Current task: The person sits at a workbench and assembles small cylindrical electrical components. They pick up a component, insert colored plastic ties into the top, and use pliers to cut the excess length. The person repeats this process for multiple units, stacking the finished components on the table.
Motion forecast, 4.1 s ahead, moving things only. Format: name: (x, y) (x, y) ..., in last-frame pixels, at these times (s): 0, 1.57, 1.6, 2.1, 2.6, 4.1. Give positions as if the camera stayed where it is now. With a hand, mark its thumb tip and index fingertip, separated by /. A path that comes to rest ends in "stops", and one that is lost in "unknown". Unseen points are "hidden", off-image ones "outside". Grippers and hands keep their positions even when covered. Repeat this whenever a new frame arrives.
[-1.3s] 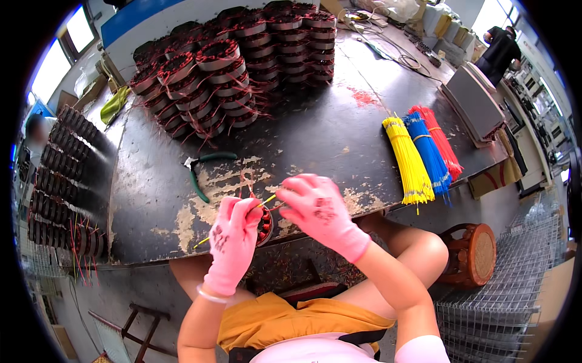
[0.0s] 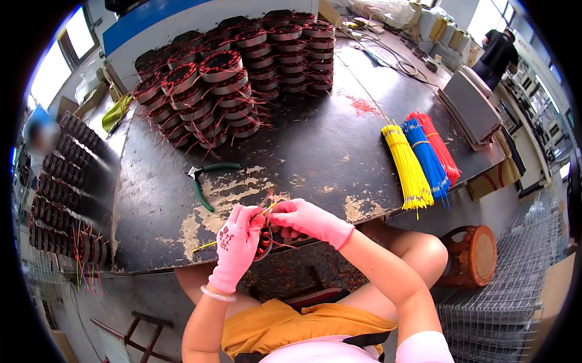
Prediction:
yellow lead wire: (236, 232) (250, 232) stops
left hand: (259, 221)/(259, 213) (281, 231)/(281, 225) (280, 231)/(280, 225) (280, 231)/(282, 225) (281, 231)/(282, 226) (281, 234)/(281, 229)
right hand: (271, 217)/(268, 221) (294, 215)/(293, 210) (295, 216)/(295, 206) (294, 229)/(292, 224) (295, 226)/(302, 217) (296, 232)/(299, 225)

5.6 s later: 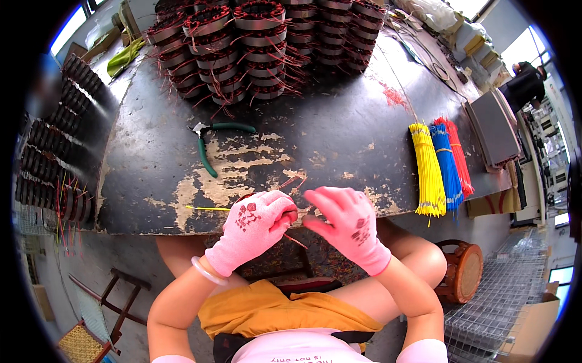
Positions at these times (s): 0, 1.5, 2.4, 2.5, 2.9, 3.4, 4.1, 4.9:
blue lead wire: hidden (451, 187) (245, 207) (246, 202) (247, 207) stops
left hand: (286, 217)/(290, 212) (265, 196)/(266, 182) (272, 198)/(277, 181) (270, 198)/(276, 183) (284, 210)/(285, 200) (292, 213)/(293, 205) stops
right hand: (309, 214)/(312, 198) (457, 214)/(449, 220) (283, 197)/(283, 195) (288, 198)/(287, 194) (308, 207)/(305, 201) (304, 201)/(301, 196) (305, 214)/(302, 213) (304, 211)/(309, 195)

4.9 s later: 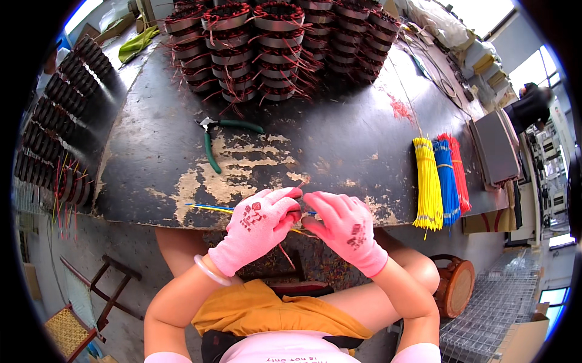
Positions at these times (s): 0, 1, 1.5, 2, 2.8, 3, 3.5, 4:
blue lead wire: (250, 211) (252, 212) (254, 211) (255, 213) (253, 215) (255, 212) (257, 205) (258, 196)
left hand: (291, 215)/(295, 209) (291, 219)/(295, 212) (293, 219)/(298, 211) (292, 221)/(297, 215) (296, 223)/(298, 214) (294, 222)/(299, 215) (308, 220)/(308, 210) (312, 209)/(305, 204)
right hand: (305, 215)/(312, 201) (308, 217)/(308, 210) (308, 218)/(312, 215) (326, 234)/(340, 227) (308, 220)/(307, 222) (320, 221)/(319, 217) (324, 206)/(327, 219) (326, 204)/(325, 199)

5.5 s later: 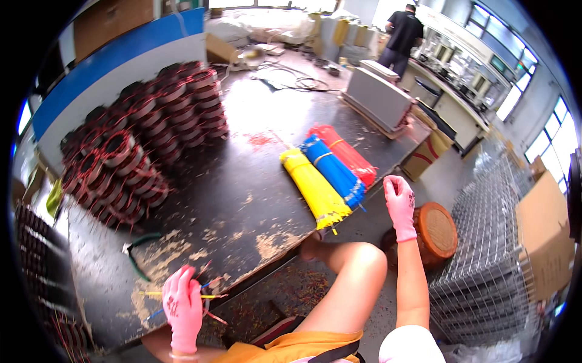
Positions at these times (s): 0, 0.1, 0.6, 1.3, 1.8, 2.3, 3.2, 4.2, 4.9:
yellow lead wire: (182, 295) (187, 295) (182, 294) (176, 291) (170, 287) stops
red lead wire: hidden hidden hidden (217, 280) (178, 295) (183, 299) (186, 285) stops
left hand: (196, 284)/(193, 271) (197, 285)/(194, 272) (192, 285)/(189, 272) (228, 290)/(204, 278) (192, 280)/(188, 267) (202, 283)/(201, 276) (214, 276)/(211, 271) stops
right hand: (385, 180)/(383, 182) (397, 184)/(398, 187) (363, 169)/(369, 170) (263, 269)/(278, 263) (210, 273)/(213, 271) (217, 278)/(214, 273) (216, 262)/(215, 258) (219, 267)/(221, 269) (221, 269)/(222, 264)

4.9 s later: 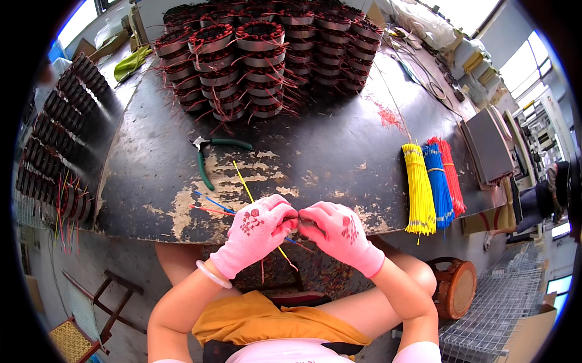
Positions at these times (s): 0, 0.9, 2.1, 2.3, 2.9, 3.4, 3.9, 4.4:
yellow lead wire: (259, 213) (259, 213) (259, 213) (259, 213) (259, 213) (259, 213) (252, 224) (235, 220)
red lead wire: (247, 214) (248, 215) (245, 215) (246, 217) (245, 217) (242, 217) (241, 218) (243, 226)
left hand: (291, 222)/(290, 217) (289, 221)/(291, 217) (288, 221)/(288, 217) (287, 220)/(288, 217) (287, 222)/(288, 217) (282, 221)/(283, 214) (250, 256)/(266, 204) (264, 251)/(269, 204)
right hand: (304, 217)/(305, 213) (306, 226)/(308, 218) (301, 224)/(303, 209) (304, 224)/(300, 226) (306, 220)/(308, 214) (295, 214)/(301, 212) (285, 208)/(294, 211) (219, 161)/(251, 137)

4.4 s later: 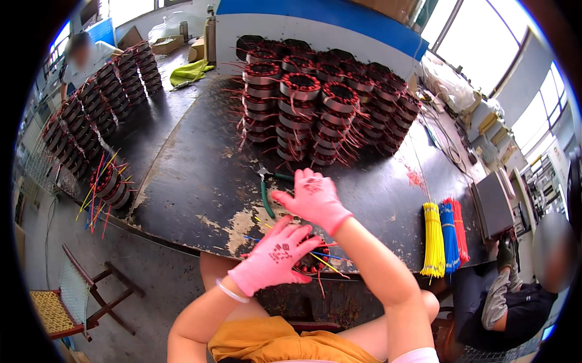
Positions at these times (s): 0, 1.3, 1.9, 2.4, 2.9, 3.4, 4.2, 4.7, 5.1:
copper-wound motor stator: (307, 255) (296, 249) (298, 248) (296, 245) (297, 245) (297, 244) (295, 240) (298, 240) (286, 232)
yellow lead wire: (298, 246) (293, 242) (297, 240) (294, 242) (293, 241) (291, 241) (288, 241) (286, 242) (278, 237)
blue lead wire: (293, 247) (291, 245) (297, 243) (295, 242) (291, 243) (288, 243) (288, 241) (289, 243) (277, 245)
red lead wire: (291, 254) (288, 243) (292, 239) (289, 241) (288, 241) (286, 241) (284, 240) (284, 243) (275, 250)
green-handled cutting pliers: (272, 186) (378, 263) (352, 271) (360, 265) (351, 263) (359, 262) (349, 257) (350, 254) (349, 264)
left hand: (305, 278)/(318, 238) (298, 272)/(312, 233) (290, 270)/(311, 233) (297, 268)/(301, 226) (297, 267)/(300, 225) (300, 265)/(298, 225) (306, 263)/(294, 222) (309, 265)/(293, 224) (301, 250)/(278, 219)
right hand: (276, 194)/(303, 179) (369, 277)/(357, 269) (348, 275)/(339, 285) (358, 268)/(343, 275) (352, 264)/(338, 274) (360, 263)/(341, 271) (349, 261)/(339, 270) (352, 257)/(339, 266) (355, 261)/(333, 274)

